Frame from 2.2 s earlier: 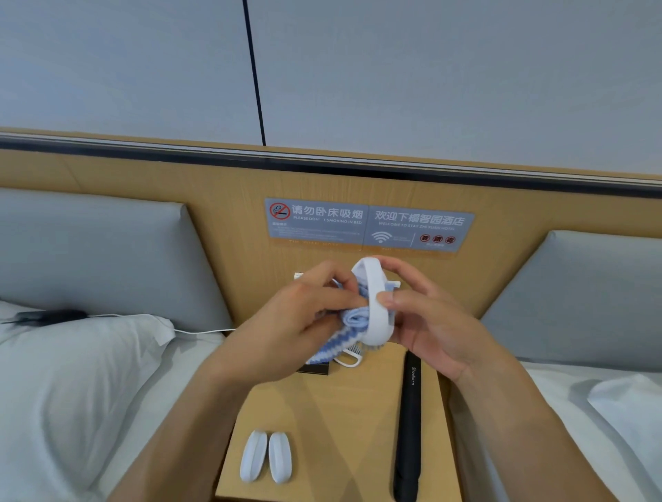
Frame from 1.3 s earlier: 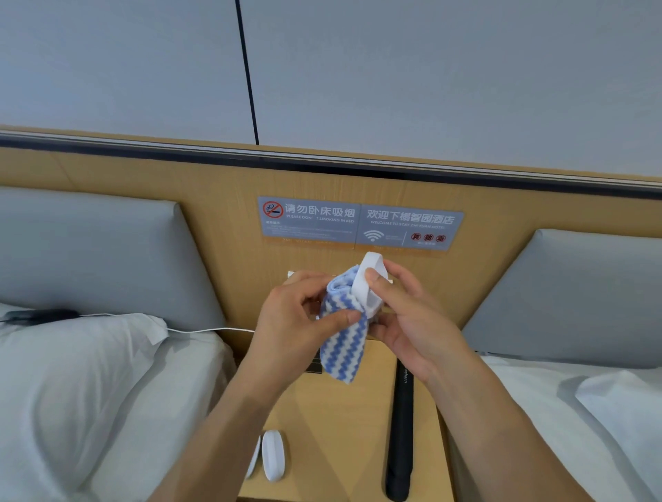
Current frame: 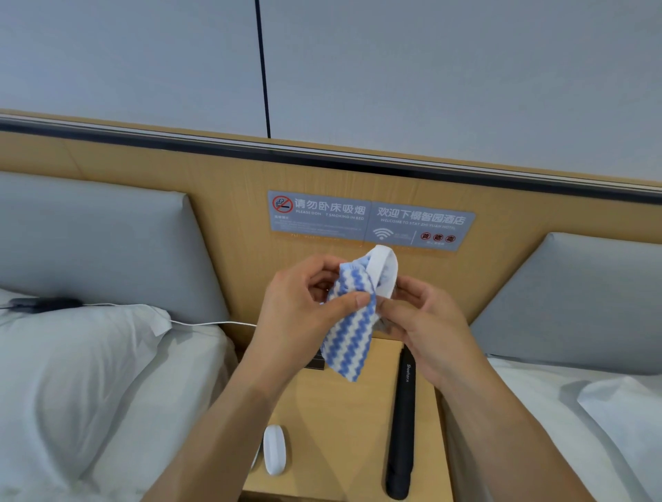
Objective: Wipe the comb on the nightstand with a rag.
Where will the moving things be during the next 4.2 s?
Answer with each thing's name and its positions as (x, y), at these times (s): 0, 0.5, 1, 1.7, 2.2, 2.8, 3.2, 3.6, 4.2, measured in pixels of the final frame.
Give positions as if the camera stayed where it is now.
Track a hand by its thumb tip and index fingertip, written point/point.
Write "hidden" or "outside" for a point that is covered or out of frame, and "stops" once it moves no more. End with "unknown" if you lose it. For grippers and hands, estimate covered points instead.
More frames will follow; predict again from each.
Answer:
blue and white zigzag rag: (350, 321) (337, 314) (345, 306) (322, 339) (269, 366) (245, 407) (248, 407) (266, 396) (272, 397)
white scrub brush with loop handle: (381, 277) (374, 287) (376, 279) (353, 316) (321, 397) (303, 442) (300, 445) stops
left hand: (369, 296)/(357, 273) (354, 272)/(343, 273) (363, 269)/(349, 264) (334, 340)/(333, 317) (277, 366)/(272, 346) (250, 400)/(243, 386) (253, 400)/(245, 388) (270, 387)/(264, 378) (271, 389)/(265, 377)
right hand: (369, 301)/(369, 278) (380, 306)/(375, 262) (372, 302)/(374, 257) (355, 330)/(343, 310) (326, 406)/(327, 384) (305, 455)/(312, 435) (302, 455)/(310, 433) (341, 384)/(344, 369) (341, 348)/(351, 343)

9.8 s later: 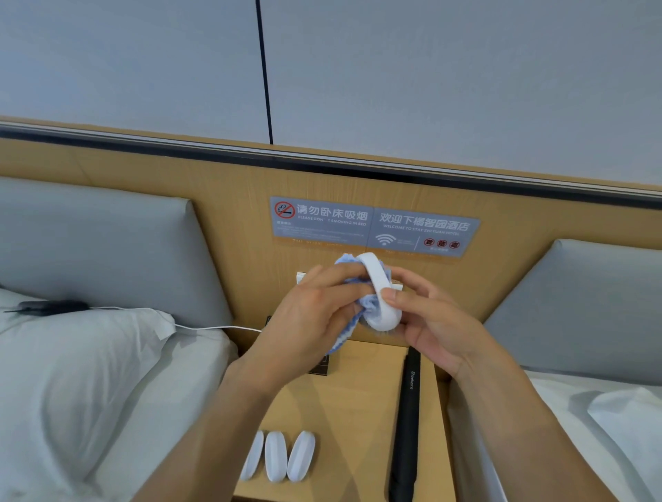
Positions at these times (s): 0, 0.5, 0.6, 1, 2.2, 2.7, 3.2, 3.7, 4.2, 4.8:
blue and white zigzag rag: (357, 300) (357, 333) (366, 331) (348, 298) (343, 295) (348, 284) (353, 288) (351, 304) (340, 329) (285, 386)
white scrub brush with loop handle: (380, 292) (377, 287) (375, 280) (369, 268) (377, 259) (380, 264) (386, 265) (385, 279) (372, 308) (344, 429)
left hand: (357, 298)/(380, 296) (357, 303)/(376, 295) (364, 297)/(374, 279) (361, 309)/(353, 267) (352, 288)/(347, 263) (364, 257)/(348, 245) (365, 239)/(346, 250) (366, 273)/(361, 267) (351, 334)/(353, 314) (286, 373)/(283, 364)
right hand: (378, 295)/(367, 271) (375, 282)/(362, 276) (373, 277)/(366, 270) (375, 277)/(371, 260) (365, 287)/(366, 262) (364, 295)/(366, 268) (376, 291)/(377, 268) (376, 305)/(377, 285) (370, 331)/(362, 308) (344, 446)/(350, 430)

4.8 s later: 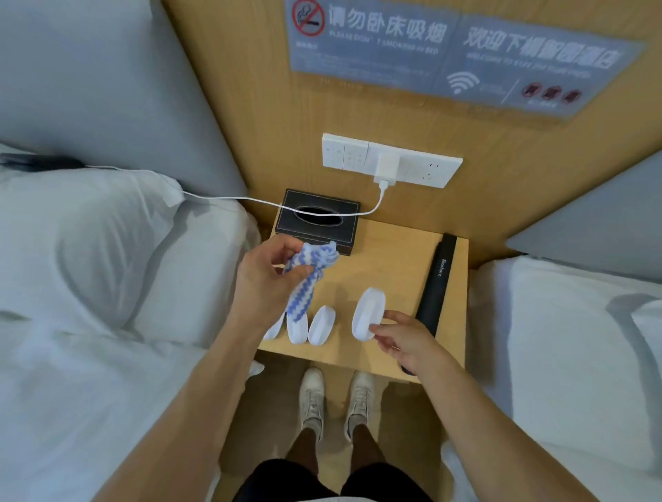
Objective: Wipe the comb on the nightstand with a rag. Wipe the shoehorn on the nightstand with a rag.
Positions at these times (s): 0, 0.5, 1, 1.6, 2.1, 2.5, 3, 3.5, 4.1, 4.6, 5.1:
blue and white zigzag rag: (307, 273) (299, 291) (320, 290) (349, 295) (374, 287) (429, 268) (548, 193) outside outside hidden hidden
white scrub brush with loop handle: (368, 314) (347, 333) (348, 341) (348, 341) (348, 341) (348, 341) (348, 341) hidden hidden hidden hidden
long black shoehorn: (432, 295) (432, 295) (432, 295) (431, 300) (446, 295) (493, 293) (614, 197) (534, 114) (507, 16) outside outside
left hand: (309, 259)/(305, 248) (299, 280)/(296, 270) (319, 278)/(319, 267) (348, 284)/(348, 272) (373, 274)/(378, 263) (430, 253)/(438, 236) (564, 157)/(573, 116) unknown
right hand: (367, 329)/(375, 314) (347, 347)/(356, 332) (393, 326)/(394, 320) (429, 317)/(438, 320) (443, 320)/(449, 313) (472, 324)/(485, 306) (562, 261)/(588, 212) (522, 190)/(563, 97) (501, 103)/outside outside outside

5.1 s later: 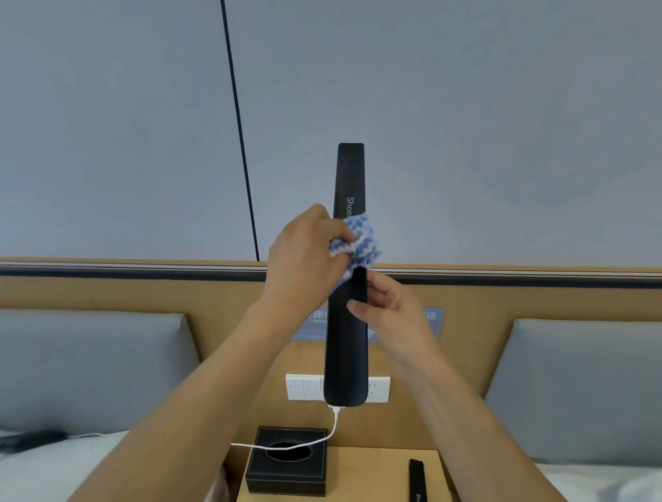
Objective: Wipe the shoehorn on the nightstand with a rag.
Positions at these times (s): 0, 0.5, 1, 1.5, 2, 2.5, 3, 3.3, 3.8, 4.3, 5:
blue and white zigzag rag: (356, 242) (359, 272) (348, 300) (296, 304) (335, 310) (333, 332) (332, 344) (327, 341) (315, 287) (351, 253) (365, 260)
long black shoehorn: (349, 277) (349, 284) (385, 284) (393, 278) (368, 279) (367, 295) (362, 310) (373, 323) (366, 330) (356, 341) (363, 309)
left hand: (347, 249)/(351, 237) (346, 270)/(357, 258) (334, 296)/(341, 290) (270, 309)/(287, 306) (326, 297)/(339, 293) (343, 362)/(355, 301) (344, 337)/(352, 317) (331, 332)/(341, 313) (310, 283)/(320, 261) (337, 259)/(350, 247) (362, 261)/(368, 243)
right hand: (347, 306)/(343, 273) (346, 321)/(344, 276) (390, 283)/(373, 279) (407, 274)/(393, 265) (363, 281)/(341, 282) (367, 300)/(355, 291) (360, 313)/(351, 305) (361, 316)/(364, 309) (367, 321)/(358, 305) (355, 329)/(343, 310) (365, 305)/(358, 283)

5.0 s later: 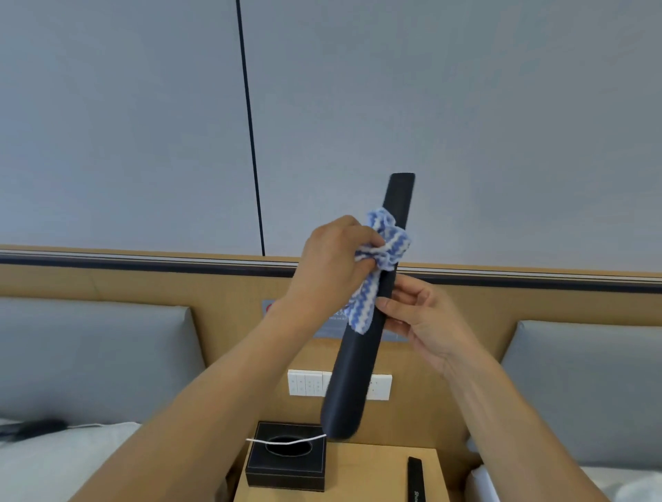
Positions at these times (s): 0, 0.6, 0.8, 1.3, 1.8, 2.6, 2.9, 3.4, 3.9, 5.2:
blue and white zigzag rag: (376, 257) (370, 300) (374, 303) (328, 316) (312, 337) (373, 387) (363, 414) (369, 481) outside outside
long black shoehorn: (372, 305) (397, 287) (391, 295) (417, 284) (405, 300) (415, 366) (426, 417) outside outside outside
long black shoehorn: (416, 482) (416, 482) (416, 482) (416, 482) (416, 482) (416, 482) (416, 482) (416, 482) (416, 482) (355, 460)
left hand: (373, 258)/(380, 240) (370, 298)/(376, 277) (375, 304)/(378, 283) (314, 325)/(327, 314) (302, 337)/(314, 328) (364, 385)/(373, 372) (358, 413)/(362, 399) (364, 486)/(368, 468) outside/(354, 499) outside
right hand: (374, 302)/(368, 280) (401, 281)/(374, 282) (409, 275)/(378, 281) (449, 264)/(428, 265) (436, 278)/(409, 278) (407, 390)/(405, 357) (419, 425)/(425, 398) outside outside outside

